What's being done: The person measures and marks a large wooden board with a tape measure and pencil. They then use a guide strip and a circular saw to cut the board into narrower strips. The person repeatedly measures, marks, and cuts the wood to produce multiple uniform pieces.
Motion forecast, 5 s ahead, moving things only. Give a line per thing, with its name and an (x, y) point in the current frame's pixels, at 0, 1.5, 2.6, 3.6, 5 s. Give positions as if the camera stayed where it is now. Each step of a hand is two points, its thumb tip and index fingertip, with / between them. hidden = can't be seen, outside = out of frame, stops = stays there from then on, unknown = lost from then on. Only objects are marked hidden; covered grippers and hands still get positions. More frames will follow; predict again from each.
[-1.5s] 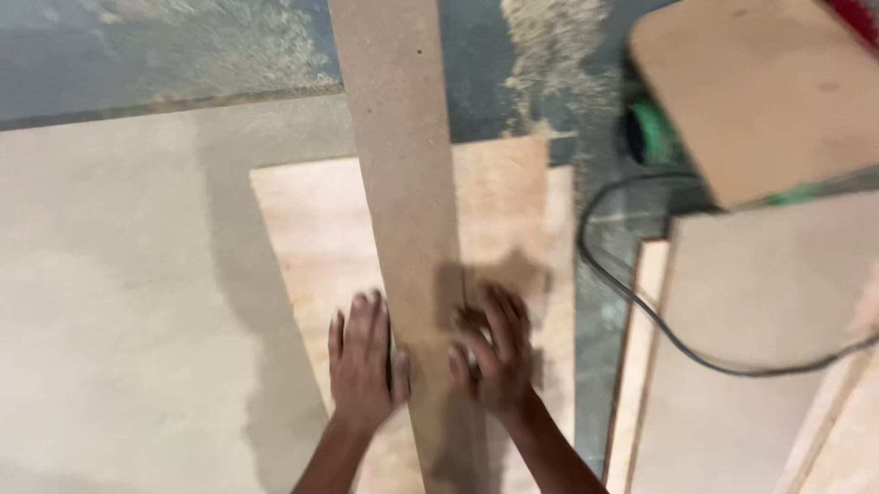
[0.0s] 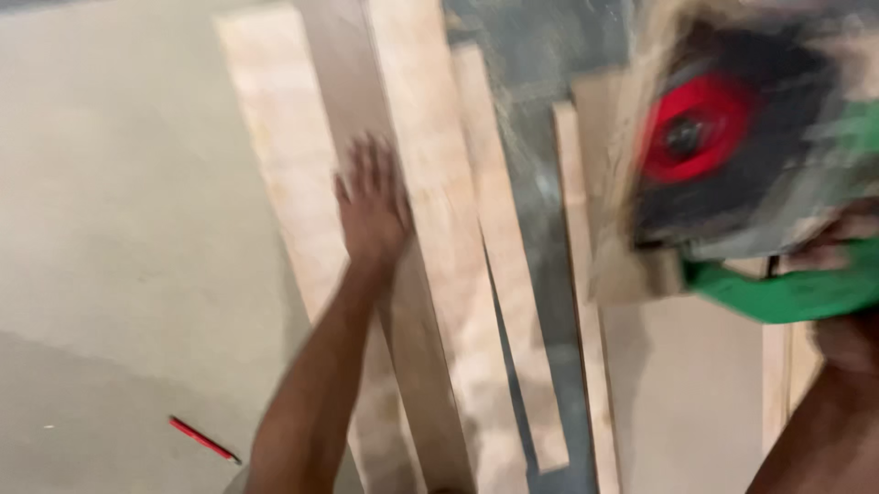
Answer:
green circular saw: (749, 165) outside outside outside (551, 446)
long brown guide strip: (385, 247) (429, 433) (418, 363) (409, 325) (399, 295)
left hand: (397, 190)/(379, 146) (453, 391)/(443, 356) (448, 393)/(441, 354) (441, 384)/(438, 345) (439, 383)/(432, 343)
right hand: (853, 255)/(816, 247) outside outside outside (529, 415)/(534, 416)

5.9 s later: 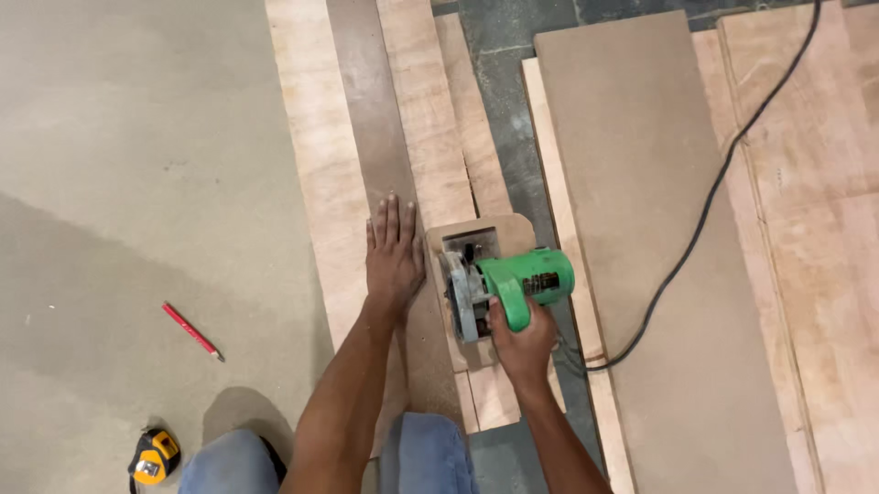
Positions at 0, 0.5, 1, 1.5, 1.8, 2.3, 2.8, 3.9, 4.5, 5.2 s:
green circular saw: (500, 285) (494, 254) (481, 202) (476, 169) (477, 184) (465, 177) (448, 141) (431, 87) (430, 50) outside
long brown guide strip: (389, 185) (387, 173) (383, 165) (381, 152) (383, 164) (370, 164) (368, 168) (361, 167) (359, 139) (362, 144)
left hand: (420, 236)/(411, 200) (418, 233)/(409, 195) (413, 225)/(404, 188) (414, 223)/(405, 185) (410, 210)/(398, 174) (391, 169)/(382, 129) (387, 177)/(379, 139) (381, 171)/(370, 131) (364, 77)/(353, 35) (364, 80)/(354, 37)
right hand: (494, 296)/(496, 304) (488, 271)/(494, 285) (475, 208)/(479, 218) (469, 169)/(471, 178) (471, 194)/(469, 194) (462, 195)/(463, 210) (448, 157)/(451, 168) (431, 106)/(433, 117) (430, 79)/(436, 91) outside/(419, 14)

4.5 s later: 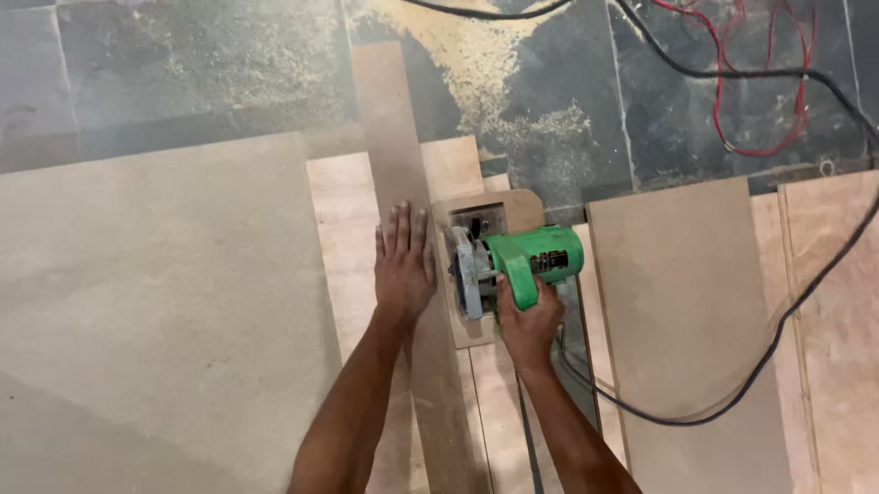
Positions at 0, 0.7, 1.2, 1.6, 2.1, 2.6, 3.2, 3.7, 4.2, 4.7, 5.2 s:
green circular saw: (505, 263) (492, 193) (488, 160) (481, 139) (491, 137) (646, 269) (734, 283) stops
long brown guide strip: (419, 302) (396, 274) (397, 250) (390, 242) (397, 268) (400, 309) (402, 398) outside stops
narrow plywood strip: hidden hidden hidden (489, 344) (489, 344) (489, 344) (489, 344) (504, 371) (420, 456) (360, 463) (316, 434)
left hand: (428, 249)/(420, 211) (427, 249)/(420, 209) (429, 248)/(420, 208) (429, 251)/(420, 211) (428, 277)/(417, 240) (411, 285)/(400, 250) (403, 245)/(390, 205) (347, 471)/(322, 437) outside/(334, 479) outside/(335, 477) outside/(323, 468)
right hand: (501, 278)/(505, 285) (483, 198)/(490, 208) (477, 161)/(482, 170) (474, 141)/(479, 148) (503, 133)/(500, 142) (721, 312)/(697, 295) (666, 389)/(656, 374) (523, 468)/(562, 429) outside/(508, 435) outside/(439, 493) outside/(381, 458)

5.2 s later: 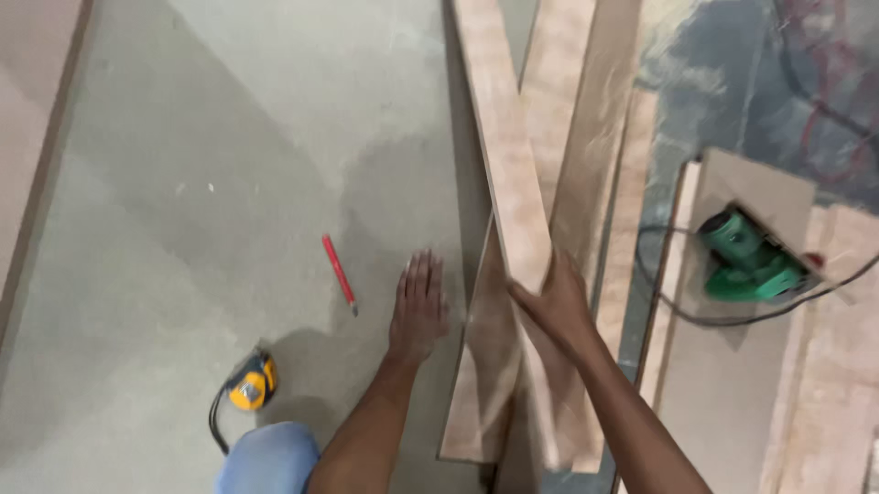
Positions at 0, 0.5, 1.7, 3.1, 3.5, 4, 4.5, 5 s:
narrow plywood strip: (516, 192) (436, 277) stops
left hand: (440, 292)/(432, 256) (432, 278)/(429, 248) (486, 414)/(486, 376) (483, 430)/(488, 401) (481, 431)/(486, 400) (483, 431)/(488, 400) (483, 434)/(486, 403) (474, 436)/(481, 410)
right hand: (504, 288)/(538, 245) (570, 342)/(596, 319) (571, 417)/(588, 407) (547, 424)/(572, 405) (546, 425)/(571, 406) (546, 425)/(571, 407) (546, 427)/(572, 408) (564, 446)/(556, 455)

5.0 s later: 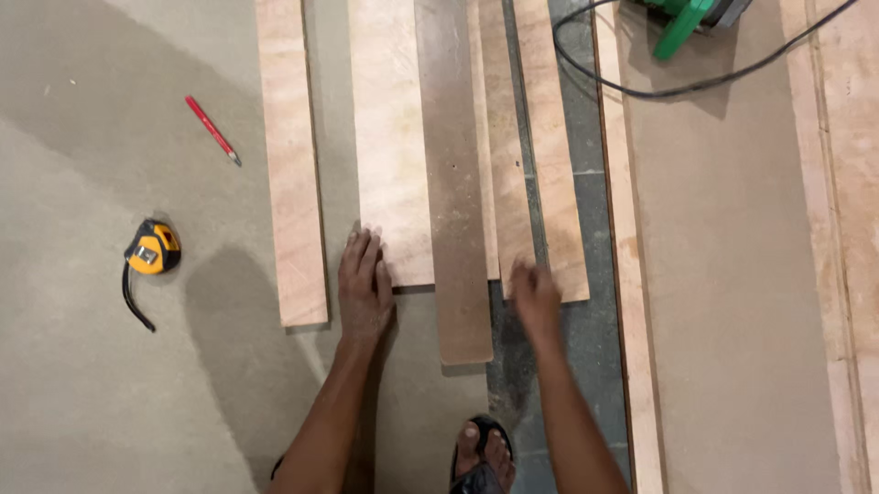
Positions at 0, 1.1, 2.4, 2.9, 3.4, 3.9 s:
long brown guide strip: (450, 137) (556, 151) (554, 159) stops
yellow and black tape measure: (154, 247) (232, 233) (284, 262) (293, 258) stops
left hand: (379, 257)/(374, 228) (254, 240)/(239, 222) (343, 254)/(341, 238) (349, 250)/(347, 235) stops
right hand: (513, 265)/(515, 282) (575, 247)/(581, 236) (516, 228)/(517, 219) stops

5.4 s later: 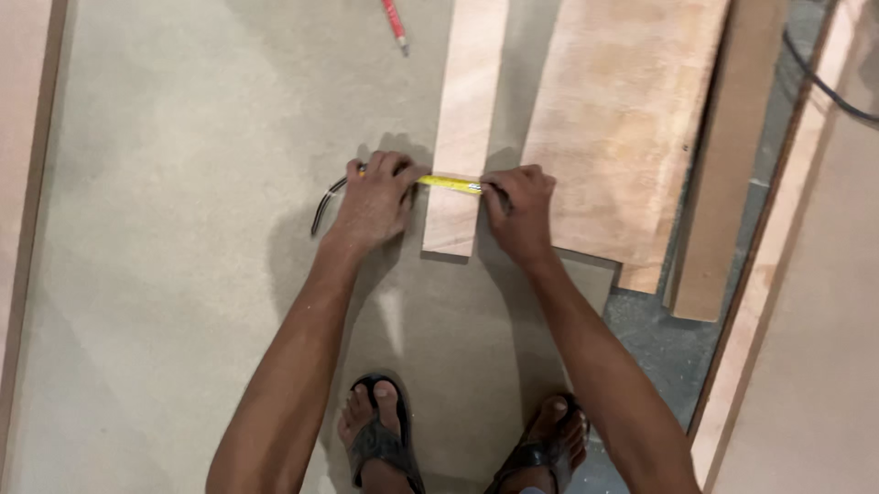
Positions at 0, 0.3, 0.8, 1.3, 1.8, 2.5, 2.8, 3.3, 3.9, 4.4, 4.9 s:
narrow plywood strip: (466, 117) (466, 117) (466, 117) (466, 117) (466, 117) (490, 13) (476, 26) (465, 19) outside outside (175, 7)
yellow and black tape measure: (378, 182) (381, 181) (382, 178) (387, 174) (309, 184) stops
left hand: (407, 196)/(420, 174) (407, 206)/(425, 177) (404, 207)/(425, 179) (398, 190)/(387, 161) (430, 202)/(384, 169) (490, 224)/(434, 176) (470, 218)/(459, 188) (455, 228)/(446, 212) (348, 157)/(354, 159) (171, 163)/(63, 122) (484, 220)/(460, 168)
right hand: (482, 188)/(483, 180) (480, 184)/(479, 176) (480, 186)/(480, 179) (497, 176)/(504, 157) (520, 162)/(521, 148) (520, 186)/(523, 170) (554, 178)/(550, 166) (528, 180)/(522, 169) (536, 188)/(528, 177) (572, 179)/(562, 171) (631, 224)/(638, 212)

